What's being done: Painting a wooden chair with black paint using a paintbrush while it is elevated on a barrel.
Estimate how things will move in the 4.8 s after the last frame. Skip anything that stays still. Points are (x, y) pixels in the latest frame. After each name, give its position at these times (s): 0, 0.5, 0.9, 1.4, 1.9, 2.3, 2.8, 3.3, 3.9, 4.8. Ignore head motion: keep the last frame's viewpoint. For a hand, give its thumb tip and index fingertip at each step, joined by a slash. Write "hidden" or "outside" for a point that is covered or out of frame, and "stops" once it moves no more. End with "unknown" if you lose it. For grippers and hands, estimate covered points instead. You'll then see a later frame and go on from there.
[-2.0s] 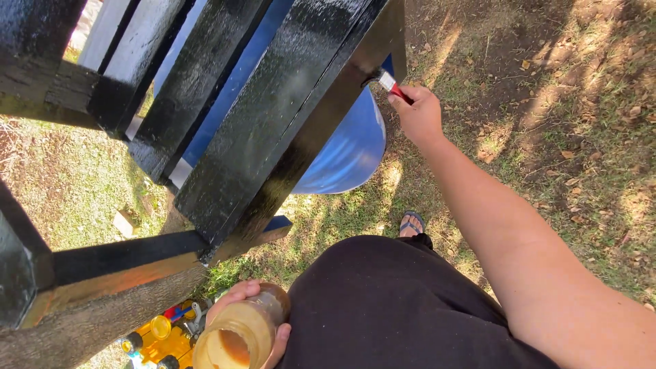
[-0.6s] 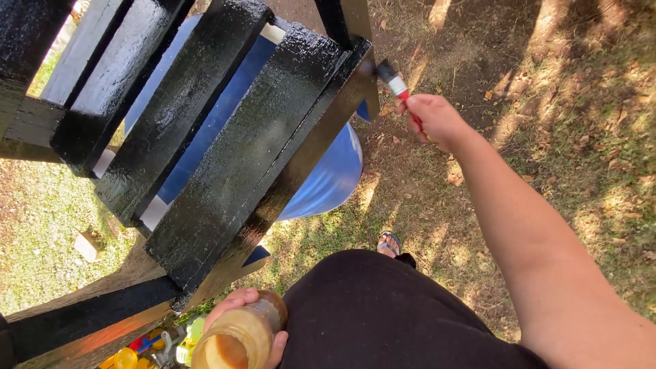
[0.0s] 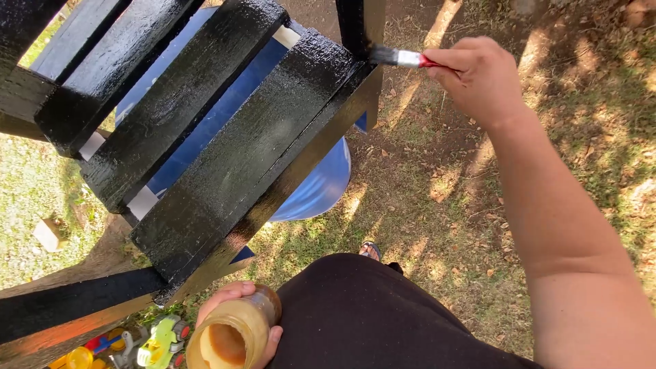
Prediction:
red-handled paintbrush: (416, 59) (411, 59) (430, 44) (409, 76) (401, 121) (376, 127) (357, 146) (312, 203) (261, 257) (250, 278)
open jar with amber liquid: (235, 329) (236, 332) (235, 332) (229, 336) (226, 343) (222, 347) outside outside outside outside
left hand: (277, 325)/(240, 290) (279, 325)/(240, 291) (276, 327)/(241, 292) (272, 332)/(231, 296) (269, 339)/(232, 302) (269, 344)/(223, 306) outside/(196, 334) outside outside outside
right hand: (431, 70)/(425, 58) (430, 54)/(438, 74) (446, 41)/(446, 41) (416, 83)/(407, 83) (404, 137)/(401, 139) (374, 136)/(372, 134) (355, 155)/(353, 151) (312, 212)/(307, 211) (261, 265)/(258, 267) (255, 286)/(250, 280)

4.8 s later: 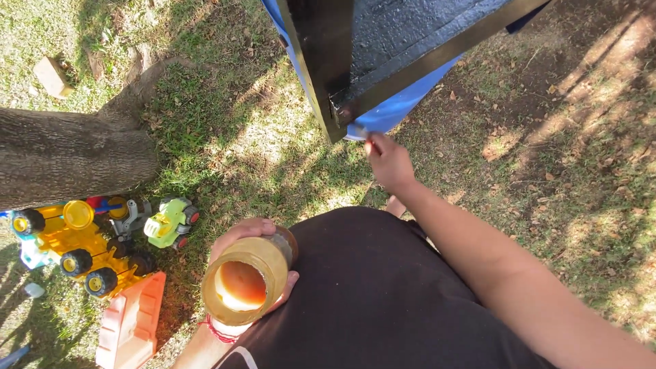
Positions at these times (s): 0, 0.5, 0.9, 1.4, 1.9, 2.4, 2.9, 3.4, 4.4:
red-handled paintbrush: (367, 137) (395, 110) (469, 68) (567, 8) outside (618, 4) (588, 26) (586, 45) (559, 17)
open jar with amber liquid: (248, 276) (265, 268) (312, 234) (399, 177) (466, 149) (488, 136) (505, 137) (514, 146) (452, 134)
left hand: (296, 278)/(260, 230) (312, 269)/(275, 222) (356, 239)/(324, 187) (437, 195)/(400, 139) (493, 171)/(468, 108) (514, 160)/(488, 93) (531, 159)/(506, 98) (539, 164)/(514, 105) (482, 156)/(448, 110)
right hand: (372, 147)/(365, 140) (399, 118)/(394, 113) (472, 80)/(466, 81) (566, 23)/(557, 23) (606, 13)/(605, 12) (601, 24)/(598, 26) (584, 47)/(576, 48) (589, 57)/(580, 73) (566, 28)/(560, 40)

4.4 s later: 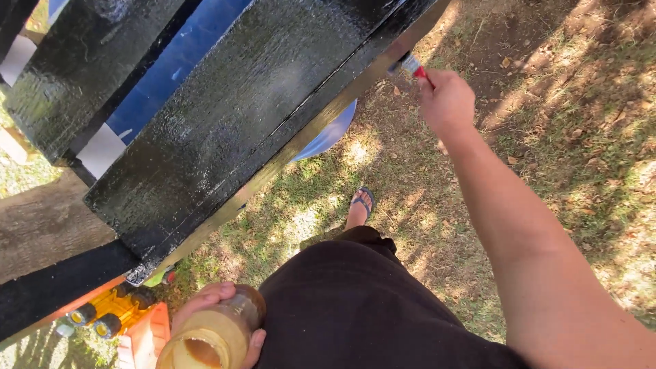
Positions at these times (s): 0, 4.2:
red-handled paintbrush: (415, 69) (608, 106)
open jar with amber liquid: (212, 332) (279, 336)
left hand: (260, 332)/(216, 296) (324, 331)/(260, 284)
right hand: (425, 81)/(422, 94) (612, 140)/(606, 120)

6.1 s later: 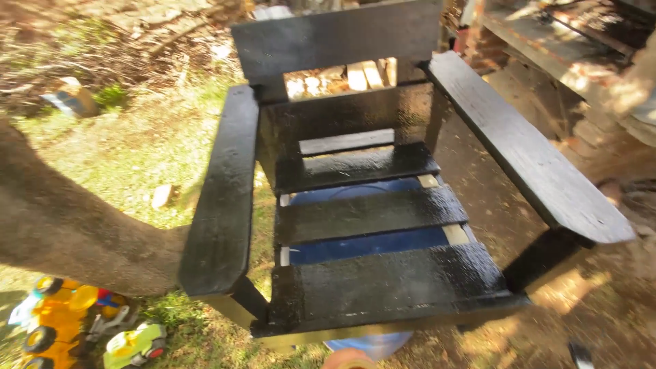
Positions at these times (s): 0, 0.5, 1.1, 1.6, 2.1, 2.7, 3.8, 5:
red-handled paintbrush: hidden hidden (621, 366) (648, 303) outside outside hidden (592, 123)
open jar with amber liquid: hidden hidden outside outside outside outside hidden (631, 119)

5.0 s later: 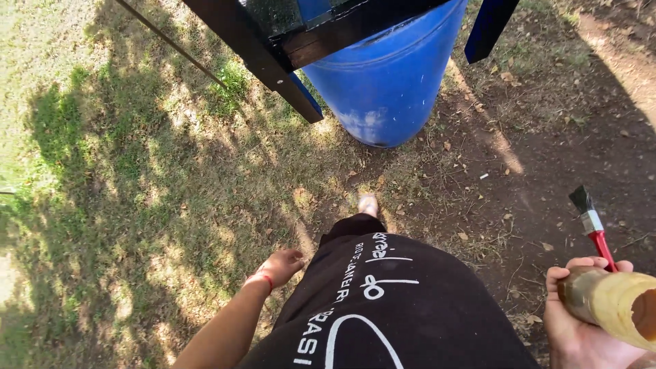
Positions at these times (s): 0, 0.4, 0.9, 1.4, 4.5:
red-handled paintbrush: (594, 230) (572, 175) outside outside outside
open jar with amber liquid: (613, 303) (591, 247) outside outside hidden
left hand: (305, 263)/(303, 258) (305, 234)/(304, 235) (321, 176)/(327, 176) (372, 152)/(377, 158) outside
right hand: (642, 293)/(627, 268) (610, 219)/(603, 206) outside outside outside

